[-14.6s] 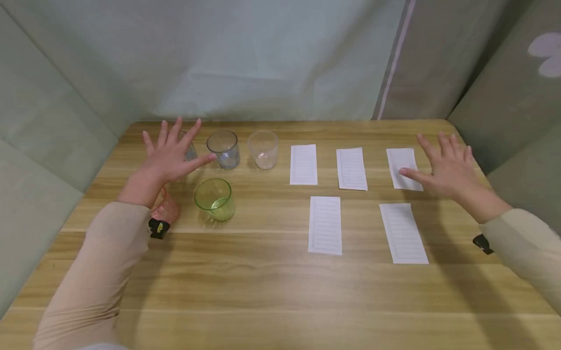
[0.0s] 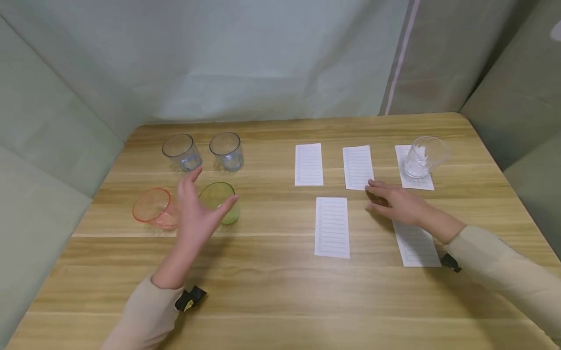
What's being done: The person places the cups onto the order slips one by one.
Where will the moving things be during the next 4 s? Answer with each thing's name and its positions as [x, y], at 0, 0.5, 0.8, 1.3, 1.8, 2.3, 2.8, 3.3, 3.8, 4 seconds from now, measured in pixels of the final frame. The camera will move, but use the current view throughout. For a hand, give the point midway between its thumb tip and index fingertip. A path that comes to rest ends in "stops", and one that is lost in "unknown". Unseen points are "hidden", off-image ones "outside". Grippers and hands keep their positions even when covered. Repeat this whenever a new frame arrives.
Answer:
green translucent cup: [220, 202] [220, 202] [220, 202] [218, 203] [219, 202] [222, 196] [232, 186] [252, 174] [276, 162] [282, 156]

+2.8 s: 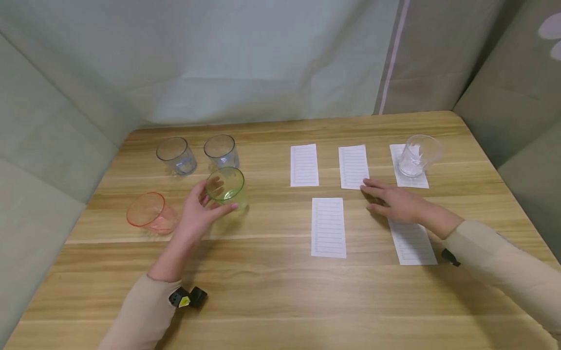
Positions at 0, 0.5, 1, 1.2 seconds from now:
green translucent cup: [227, 189] [247, 176] [271, 163] [277, 157]
left hand: [216, 190] [237, 176] [261, 162] [267, 156]

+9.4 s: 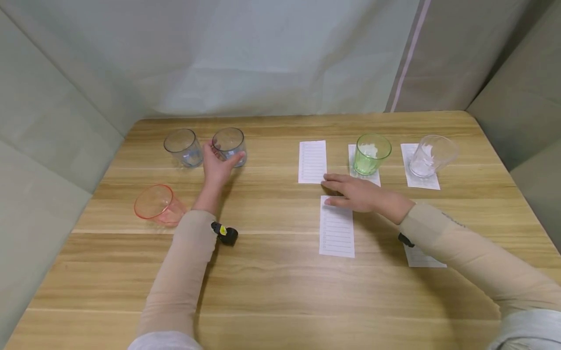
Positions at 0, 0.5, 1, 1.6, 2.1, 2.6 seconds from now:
blue-gray translucent cup: [230, 147] [231, 148] [237, 148] [254, 143] [271, 134] [293, 135]
left hand: [219, 145] [219, 146] [226, 145] [242, 140] [260, 131] [281, 132]

